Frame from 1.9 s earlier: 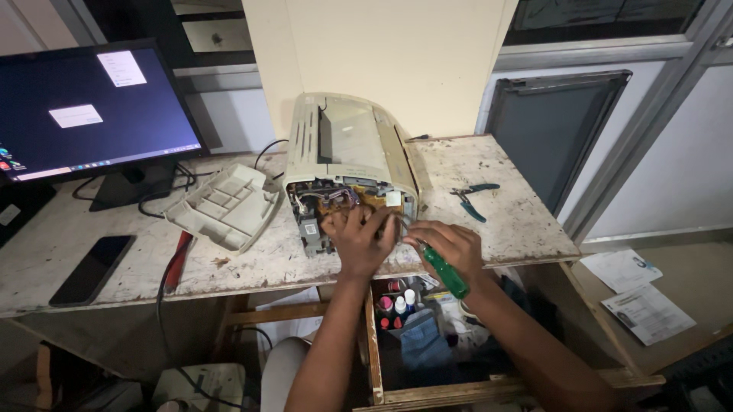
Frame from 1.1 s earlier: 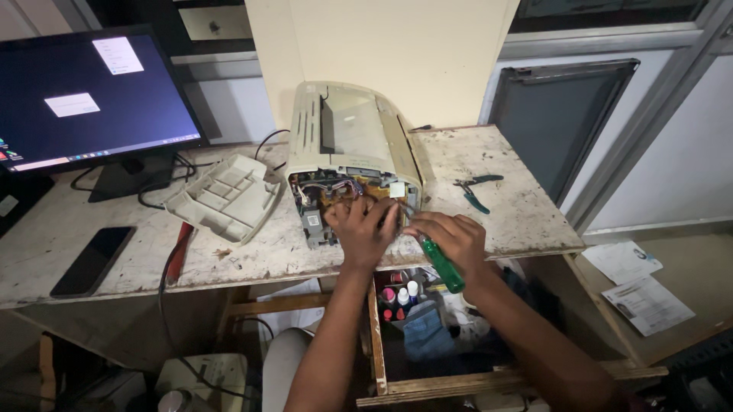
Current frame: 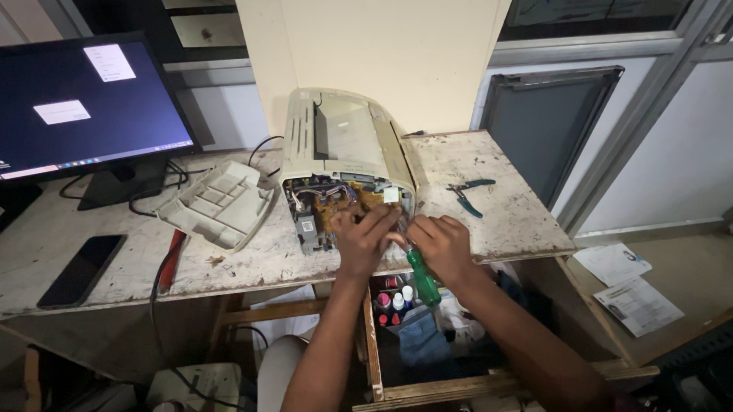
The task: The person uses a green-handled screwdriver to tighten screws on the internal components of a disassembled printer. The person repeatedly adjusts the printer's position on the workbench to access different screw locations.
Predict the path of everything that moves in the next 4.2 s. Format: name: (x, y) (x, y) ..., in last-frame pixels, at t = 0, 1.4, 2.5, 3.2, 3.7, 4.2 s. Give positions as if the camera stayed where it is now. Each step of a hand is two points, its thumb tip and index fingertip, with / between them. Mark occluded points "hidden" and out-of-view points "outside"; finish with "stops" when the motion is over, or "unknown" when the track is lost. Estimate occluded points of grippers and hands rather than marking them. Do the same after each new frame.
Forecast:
green-handled screwdriver: (417, 264) (400, 268) (392, 272) (402, 281) (390, 266) (391, 262)
left hand: (401, 234)/(398, 210) (398, 233)/(397, 216) (398, 236)/(401, 218) (392, 236)/(396, 221) (385, 239)/(395, 215) (384, 239)/(396, 216)
right hand: (395, 234)/(411, 235) (395, 239)/(395, 237) (397, 250)/(389, 246) (398, 270)/(397, 263) (401, 306)/(372, 296) (387, 299)/(372, 295)

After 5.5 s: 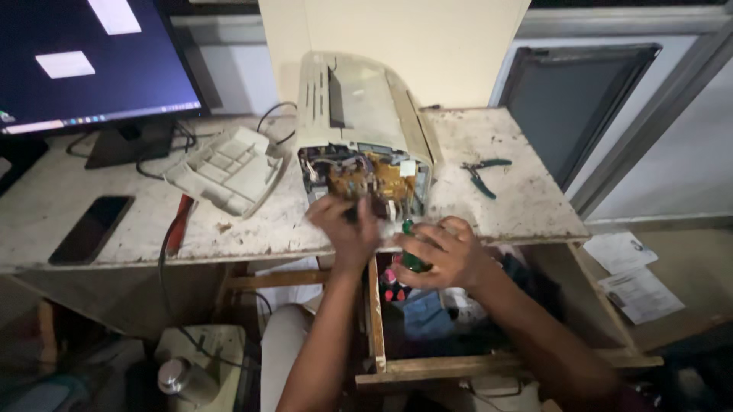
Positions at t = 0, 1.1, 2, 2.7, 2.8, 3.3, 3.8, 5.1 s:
green-handled screwdriver: (410, 238) (490, 171) (485, 165) (489, 167) (487, 169) (443, 208) (436, 209) (423, 226)
left hand: (363, 198)/(349, 201) (342, 200)/(330, 179) (359, 204)/(341, 185) (368, 206)/(344, 194) stops
right hand: (397, 259)/(399, 267) (494, 176)/(519, 172) (491, 172)/(509, 171) (487, 175)/(496, 168) (487, 178)/(498, 172) (441, 217)/(445, 215) (431, 210)/(439, 209) (422, 222)/(419, 243)

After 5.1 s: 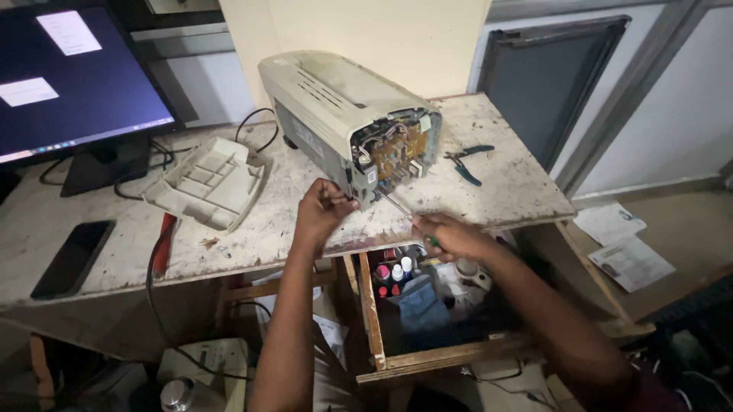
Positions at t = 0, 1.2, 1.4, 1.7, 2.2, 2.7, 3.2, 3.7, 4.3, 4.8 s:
green-handled screwdriver: (416, 222) (414, 216) (415, 217) (416, 215) (414, 217) (410, 205) (413, 211) stops
right hand: (415, 218)/(414, 240) (415, 212)/(408, 228) (414, 212)/(409, 231) (416, 211)/(412, 231) (418, 209)/(400, 220) (421, 224)/(412, 202) (411, 218)/(426, 197) (414, 220)/(413, 197) (413, 217)/(416, 199) (414, 222)/(430, 190)

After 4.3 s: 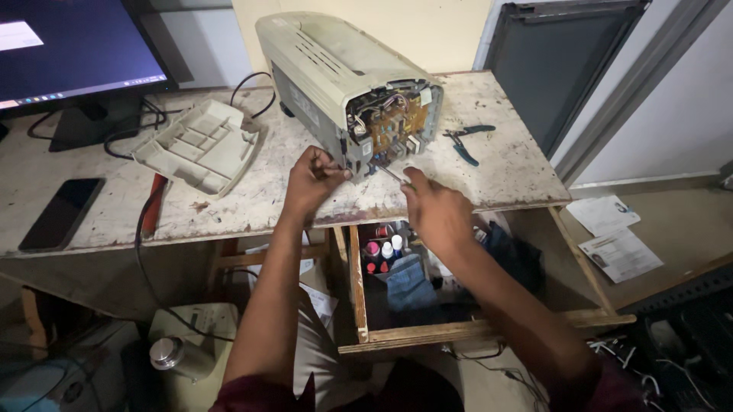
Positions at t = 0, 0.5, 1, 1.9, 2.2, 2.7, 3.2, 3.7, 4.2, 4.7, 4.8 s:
left hand: (347, 175)/(330, 167) (347, 175)/(331, 168) (347, 174)/(332, 169) (345, 174)/(332, 168) (345, 173)/(332, 169) (346, 172)/(332, 168) (344, 171)/(331, 169) (344, 171)/(332, 168) (344, 170)/(331, 169) (360, 198)/(363, 182) (359, 197)/(363, 181)
right hand: (405, 191)/(410, 172) (406, 196)/(425, 164) (406, 197)/(407, 167) (408, 196)/(417, 184) (408, 196)/(415, 182) (404, 202)/(412, 199) (408, 191)/(415, 172) (407, 190)/(418, 173) (415, 193)/(424, 184) (416, 202)/(421, 188) (411, 206)/(415, 191)

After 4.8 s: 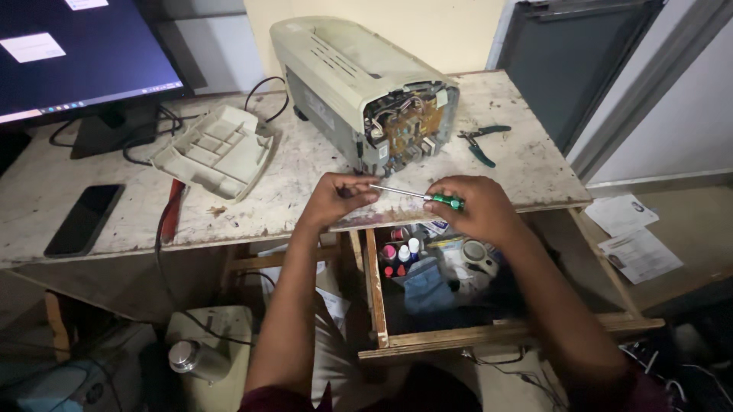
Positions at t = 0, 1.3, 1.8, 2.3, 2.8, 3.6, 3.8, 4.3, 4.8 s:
green-handled screwdriver: (426, 196) (422, 196) (442, 188) (438, 182) (433, 184) (420, 188) (422, 190) (424, 189) (423, 195)
left hand: (374, 200)/(378, 184) (371, 194)/(375, 184) (369, 189)/(364, 180) (365, 180)/(356, 175) (365, 179)/(356, 175) (364, 180)/(356, 176) (363, 178)/(355, 177) stops
right hand: (427, 210)/(431, 194) (425, 206)/(428, 197) (444, 195)/(447, 189) (437, 192)/(443, 183) (431, 195)/(438, 184) (428, 193)/(433, 191) (427, 200)/(436, 190) (424, 194)/(445, 203) (415, 211)/(439, 201)

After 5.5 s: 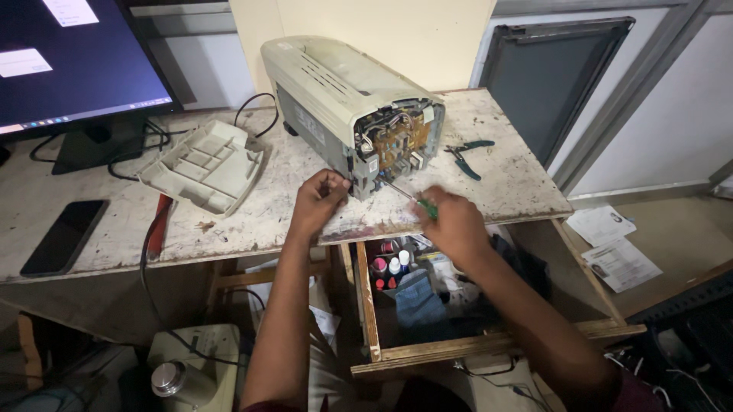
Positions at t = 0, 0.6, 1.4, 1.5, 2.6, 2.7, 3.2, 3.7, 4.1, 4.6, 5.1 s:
green-handled screwdriver: (416, 199) (410, 198) (412, 200) (411, 199) (413, 206) (413, 202) (404, 202) (431, 181) (428, 184) (427, 184) (424, 193)
right hand: (413, 206)/(426, 202) (414, 200)/(427, 208) (407, 212)/(428, 208) (409, 209)/(424, 204) (406, 213)/(415, 204) (409, 210)/(418, 200) (407, 213)/(409, 212) (433, 193)/(434, 179) (429, 195)/(431, 182) (428, 193)/(430, 180) (430, 190)/(416, 195)

